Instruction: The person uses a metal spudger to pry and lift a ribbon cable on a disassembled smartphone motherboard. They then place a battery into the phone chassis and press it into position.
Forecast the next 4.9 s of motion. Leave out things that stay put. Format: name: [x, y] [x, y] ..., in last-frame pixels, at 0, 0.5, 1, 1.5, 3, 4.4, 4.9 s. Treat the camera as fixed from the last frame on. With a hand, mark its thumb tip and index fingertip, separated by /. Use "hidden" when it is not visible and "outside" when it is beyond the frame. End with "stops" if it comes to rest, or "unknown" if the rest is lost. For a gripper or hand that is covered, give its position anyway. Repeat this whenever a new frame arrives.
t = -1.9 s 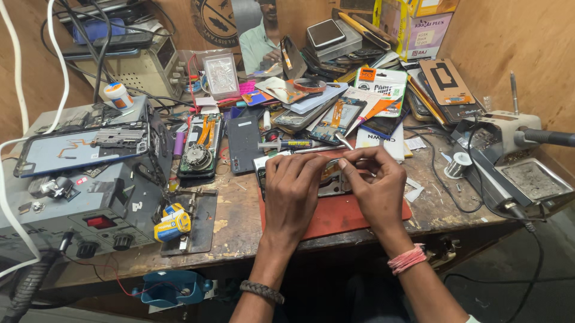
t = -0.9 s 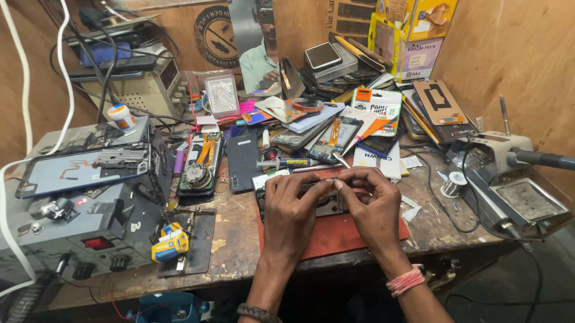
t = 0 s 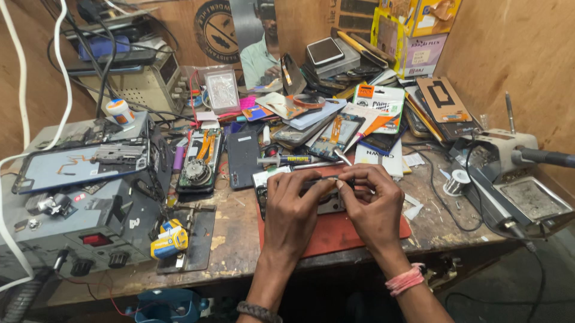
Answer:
disassembled smartphone chassis with orange ribbon cable: [318, 196] [320, 198] [319, 198] [320, 197] [306, 195] stops
left hand: [321, 191]/[330, 180] [321, 190]/[329, 181] [323, 190]/[331, 180] [321, 192]/[332, 179] [295, 183]/[292, 166] [292, 184]/[296, 178] [294, 183]/[297, 177]
right hand: [340, 182]/[342, 178] [341, 182]/[342, 178] [341, 183]/[344, 179] [344, 182]/[343, 168] [314, 181]/[317, 169] [315, 182]/[320, 173] [316, 182]/[320, 174]

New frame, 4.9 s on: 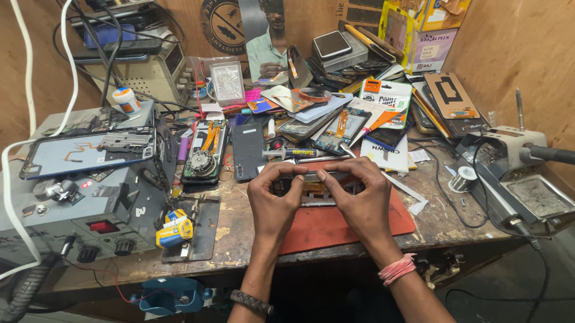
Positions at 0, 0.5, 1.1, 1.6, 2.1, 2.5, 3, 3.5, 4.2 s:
right hand: [322, 175]/[326, 167] [315, 177]/[330, 169] [322, 170]/[326, 168] [321, 174]/[327, 170] [314, 179]/[327, 170] [314, 177]/[328, 168] [313, 183]/[326, 168] [313, 181]/[326, 170] [317, 179]/[325, 167]

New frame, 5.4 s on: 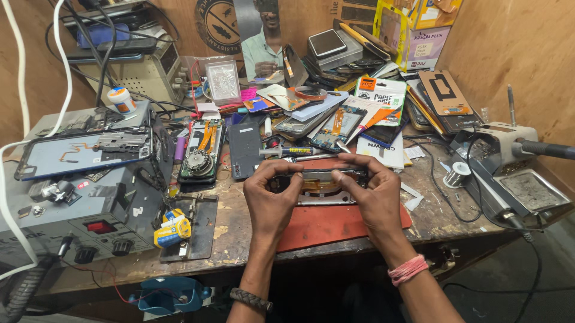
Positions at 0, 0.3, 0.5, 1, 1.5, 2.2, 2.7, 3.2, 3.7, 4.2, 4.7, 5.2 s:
disassembled smartphone chassis with orange ribbon cable: [314, 188] [318, 186] [318, 186] [318, 186] [319, 187] [320, 187] [312, 187] [316, 187] [322, 185] [325, 186] stops
left hand: [297, 174]/[299, 168] [298, 174]/[300, 167] [297, 173]/[298, 166] [297, 174]/[298, 168] [297, 174]/[299, 167] [296, 173]/[298, 165] [299, 172]/[301, 166] [299, 173]/[304, 163] [316, 173]/[313, 165] [321, 174]/[314, 165] stops
right hand: [335, 175]/[340, 156] [343, 174]/[341, 159] [348, 173]/[341, 159] [352, 173]/[343, 159] [351, 170]/[342, 161] [353, 168]/[341, 160] [311, 174]/[315, 165] [326, 176]/[327, 165] [338, 178]/[334, 165] [346, 178]/[347, 166] [354, 177]/[350, 167] [355, 177]/[357, 167]

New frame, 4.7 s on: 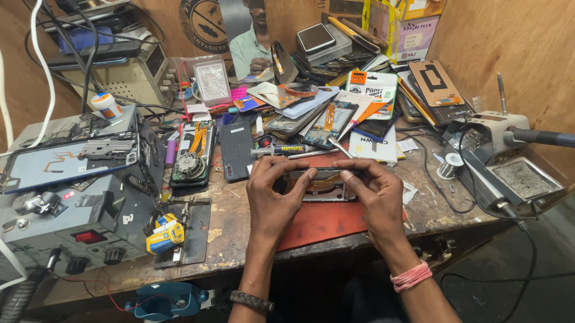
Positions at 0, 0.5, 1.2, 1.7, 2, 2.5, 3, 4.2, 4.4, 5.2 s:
left hand: [312, 173]/[305, 164] [312, 173]/[305, 164] [312, 173]/[305, 164] [312, 173]/[304, 164] [312, 173]/[304, 164] [312, 173]/[305, 164] [301, 176]/[301, 162] [292, 165]/[287, 163] stops
right hand: [346, 175]/[341, 165] [346, 175]/[348, 164] [347, 178]/[347, 169] [346, 176]/[351, 170] [346, 177]/[351, 170] [350, 174]/[362, 157] [351, 173]/[350, 164] [344, 166]/[340, 164] stops

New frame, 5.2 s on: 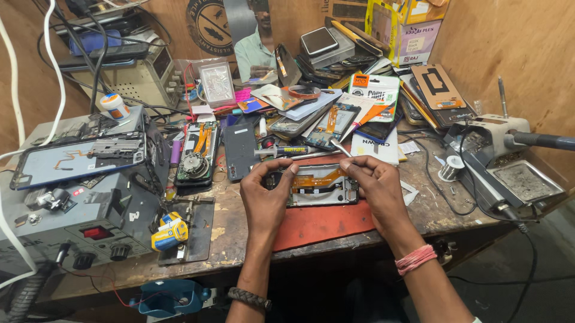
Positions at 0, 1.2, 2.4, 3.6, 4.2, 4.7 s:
left hand: [296, 166]/[291, 162] [333, 168]/[331, 160] [329, 171]/[333, 163] [326, 172]/[332, 166] [321, 167]/[326, 159] [329, 169]/[327, 156]

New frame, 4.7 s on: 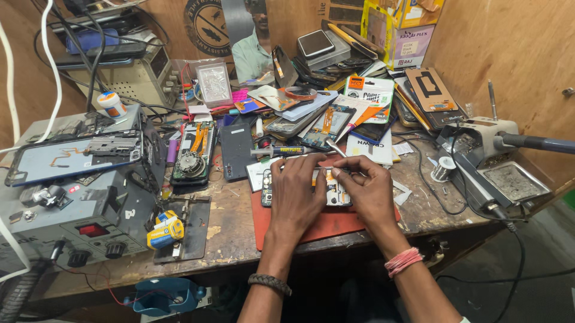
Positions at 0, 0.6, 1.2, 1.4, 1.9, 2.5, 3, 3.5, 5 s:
left hand: [325, 169]/[323, 156] [321, 171]/[323, 163] [325, 172]/[326, 165] [327, 172]/[325, 165] [289, 174]/[287, 165] [279, 177]/[282, 164] [281, 172]/[282, 164] [284, 172]/[284, 167] [291, 177]/[288, 170]
right hand: [335, 171]/[335, 164] [337, 174]/[338, 168] [337, 171]/[336, 162] [331, 172]/[329, 163] [329, 171]/[328, 165] [331, 171]/[330, 165] [330, 173]/[330, 167] [333, 173]/[333, 168] [314, 178]/[319, 169]

